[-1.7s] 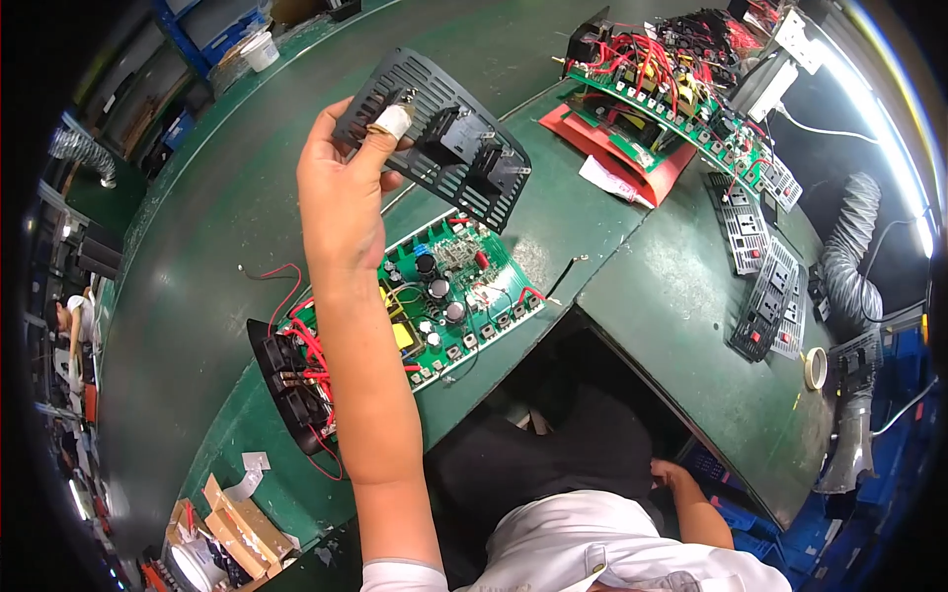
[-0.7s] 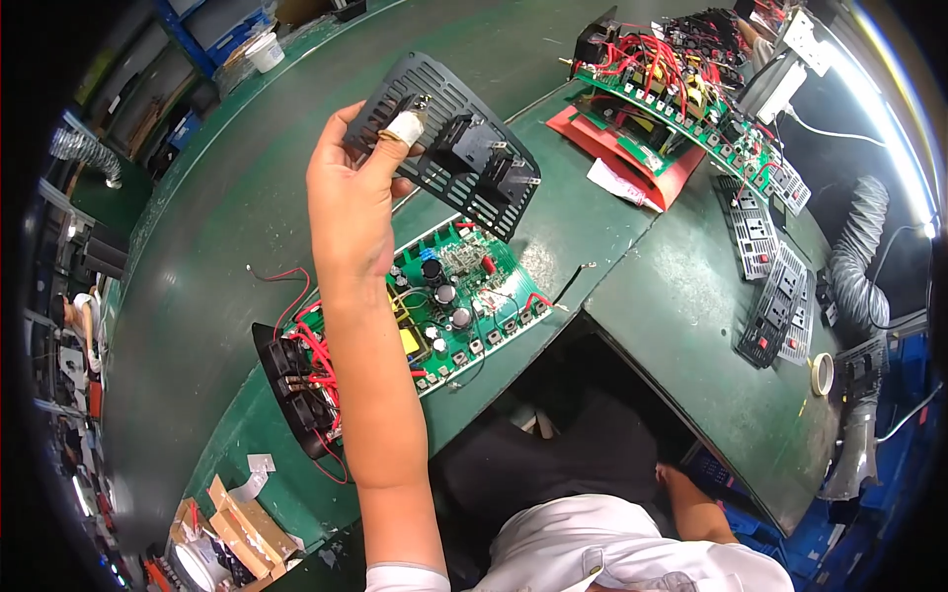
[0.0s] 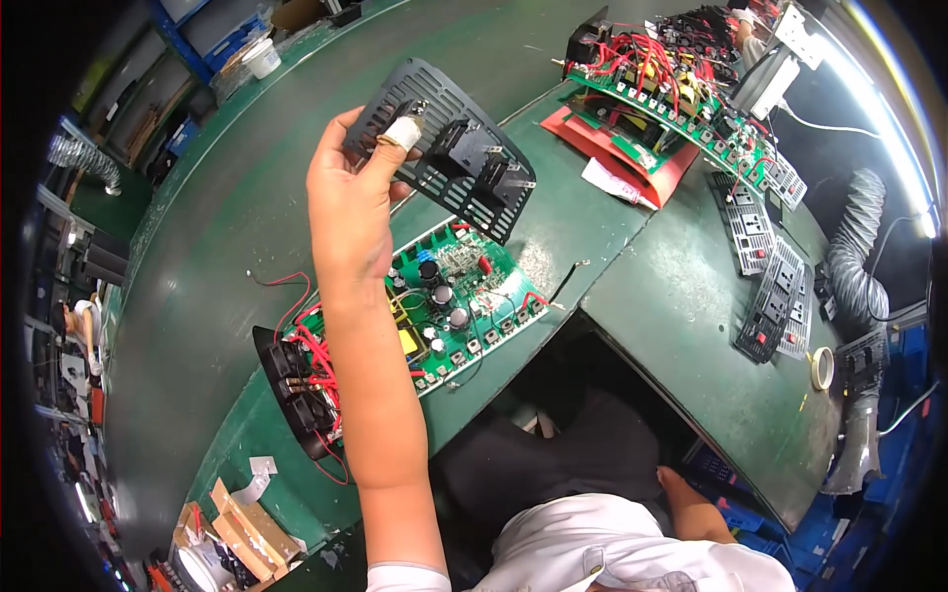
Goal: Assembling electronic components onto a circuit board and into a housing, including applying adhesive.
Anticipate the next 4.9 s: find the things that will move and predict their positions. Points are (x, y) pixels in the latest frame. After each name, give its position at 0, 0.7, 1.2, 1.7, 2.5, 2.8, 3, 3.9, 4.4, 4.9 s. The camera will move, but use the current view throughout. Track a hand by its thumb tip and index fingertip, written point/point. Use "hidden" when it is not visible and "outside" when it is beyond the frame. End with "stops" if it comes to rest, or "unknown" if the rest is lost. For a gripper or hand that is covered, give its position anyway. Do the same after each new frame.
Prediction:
left hand: (402, 126)/(381, 110) (409, 122)/(388, 106) (414, 125)/(394, 108) (408, 130)/(389, 115) (405, 128)/(388, 111) (409, 133)/(391, 119) (427, 125)/(409, 110) (431, 147)/(423, 125) (648, 380)/(642, 356) (557, 400)/(564, 357)
right hand: (632, 464)/(628, 468) (630, 480)/(626, 488) (640, 453)/(638, 456) (628, 422)/(626, 423) (651, 428)/(648, 425) (655, 434)/(657, 439) (651, 472)/(651, 456) (562, 190)/(553, 175) (593, 177)/(602, 144) (590, 168)/(595, 150)

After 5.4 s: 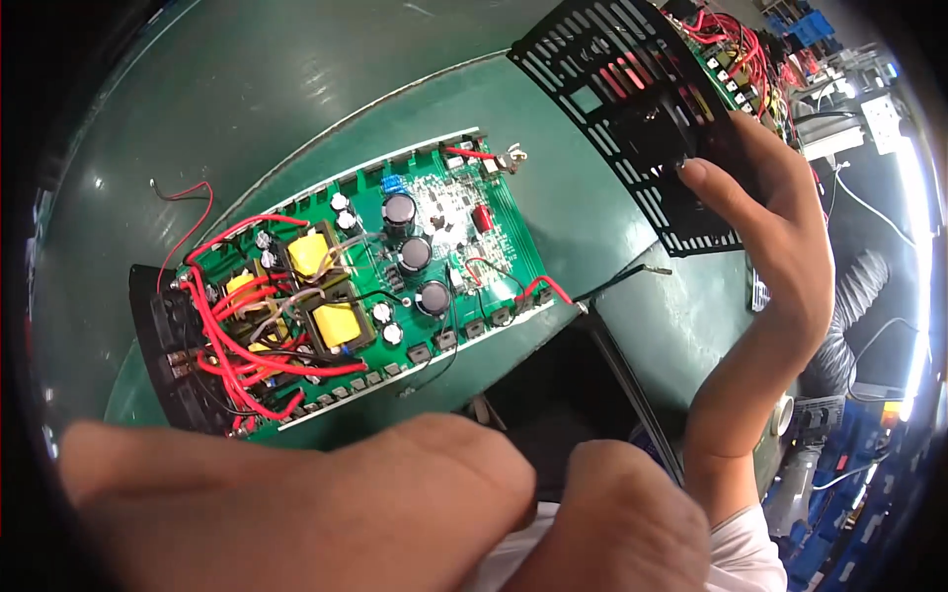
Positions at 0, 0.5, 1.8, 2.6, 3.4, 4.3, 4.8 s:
left hand: (606, 483)/(643, 438) (569, 342)/(659, 266) (540, 183)/(558, 112) (427, 156)/(443, 123) (457, 129)/(474, 110) (465, 137)/(477, 115) (465, 126)/(483, 107)
right hand: (684, 176)/(695, 119) (672, 170)/(687, 148) (589, 185)/(595, 169) (594, 167)/(595, 154) (537, 145)/(517, 98) (552, 153)/(535, 90) (562, 145)/(543, 88)

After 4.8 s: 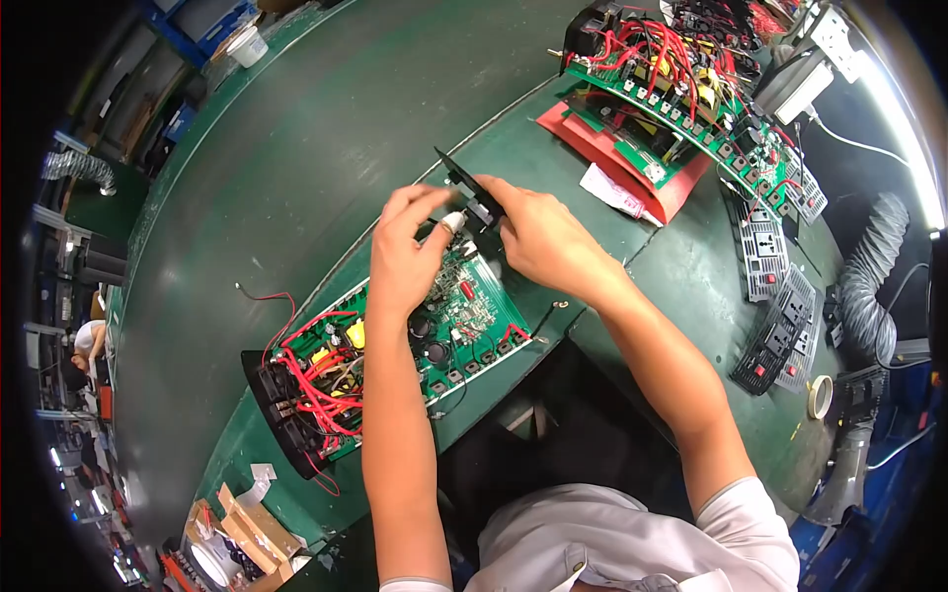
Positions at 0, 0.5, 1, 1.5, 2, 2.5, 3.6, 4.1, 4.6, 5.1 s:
left hand: (440, 224)/(450, 205) (445, 231)/(444, 205) (446, 229)/(451, 209) (452, 223)/(449, 211) (417, 245)/(411, 213) (425, 285)/(440, 250) (469, 256)/(478, 237) (463, 260)/(472, 238) (442, 256)/(457, 247) (445, 254)/(459, 227)
right hand: (510, 220)/(487, 177) (522, 211)/(503, 171) (507, 218)/(485, 180) (503, 225)/(478, 176) (497, 224)/(479, 184) (487, 217)/(483, 189) (490, 220)/(479, 189) (480, 225)/(472, 191) (475, 224)/(466, 191) (486, 222)/(474, 190)

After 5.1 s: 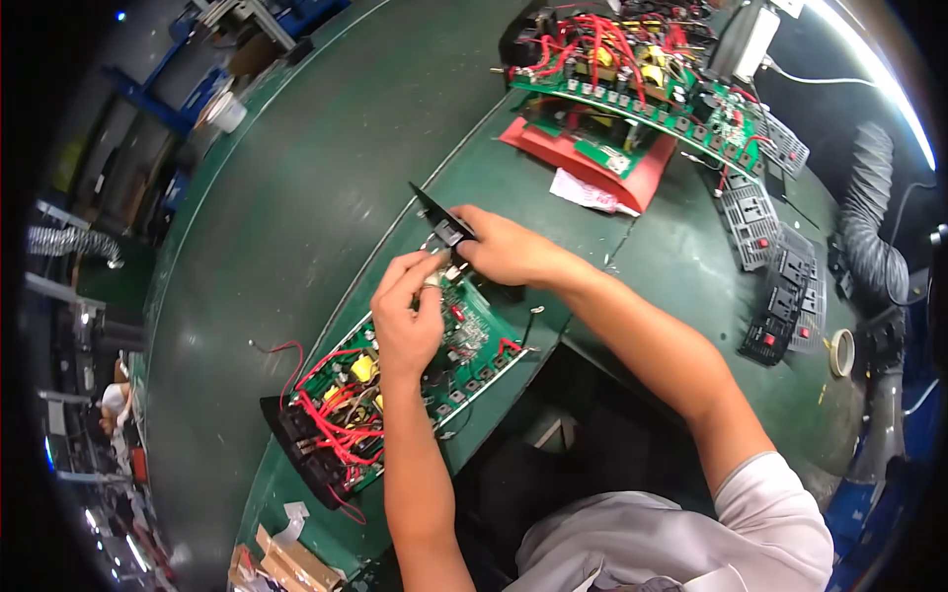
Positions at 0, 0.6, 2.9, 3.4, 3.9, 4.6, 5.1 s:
left hand: (428, 283)/(437, 256) (436, 302)/(441, 278) unknown

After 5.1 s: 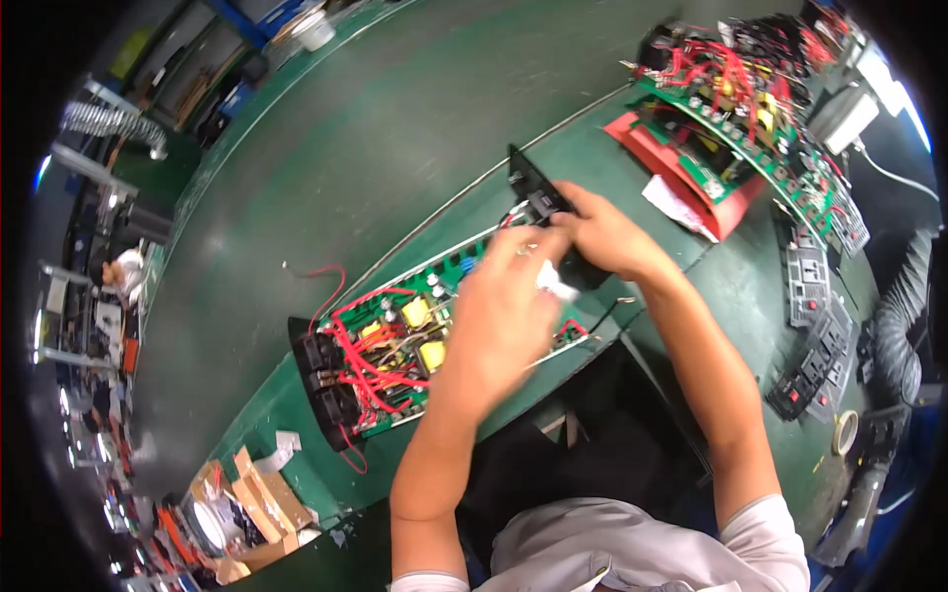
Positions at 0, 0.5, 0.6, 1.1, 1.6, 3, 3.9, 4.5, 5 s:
left hand: (561, 298)/(571, 253) (746, 439)/(736, 430) (738, 433)/(733, 423) (741, 460)/(735, 453) (734, 454)/(737, 436) (528, 262)/(525, 253) (499, 271)/(515, 256) (508, 253)/(521, 238) (505, 260)/(522, 245)
right hand: (551, 219)/(540, 192) (551, 218)/(540, 194) (549, 219)/(538, 194) (550, 217)/(539, 191) (553, 212)/(539, 189) (516, 266)/(504, 197) outside/(515, 568) (550, 552)/(512, 515) outside/(514, 572)

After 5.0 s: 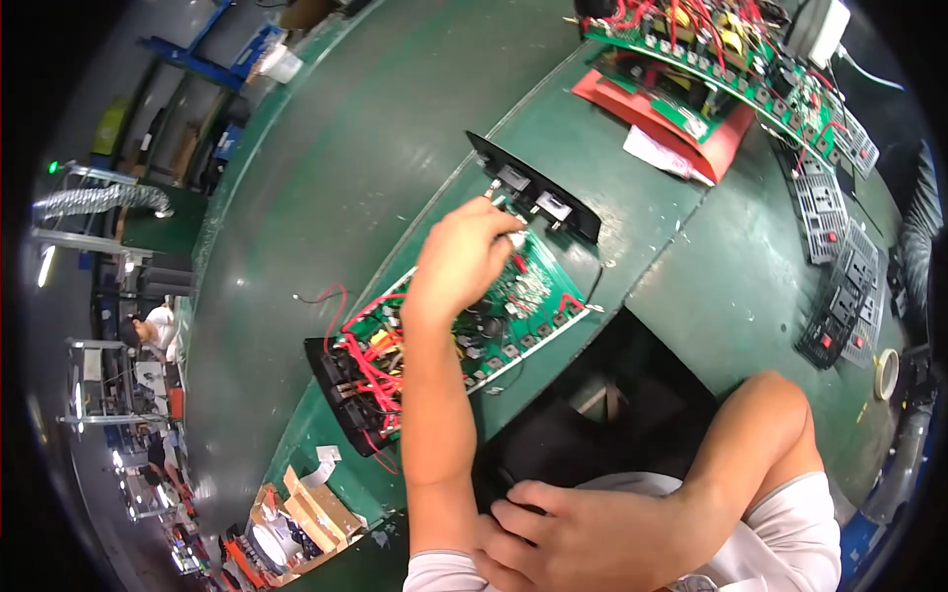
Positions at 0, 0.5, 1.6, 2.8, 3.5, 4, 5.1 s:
left hand: (499, 245)/(514, 227) (507, 247)/(520, 228) (522, 225)/(524, 213) (516, 232)/(515, 216) (549, 329)/(569, 292) (565, 293)/(575, 271) (540, 266)/(536, 252)
right hand: (550, 582)/(524, 556) outside (542, 202)/(530, 134) (543, 238)/(539, 182) (614, 299)/(607, 263) (595, 270)/(603, 243) (571, 252)/(554, 196)

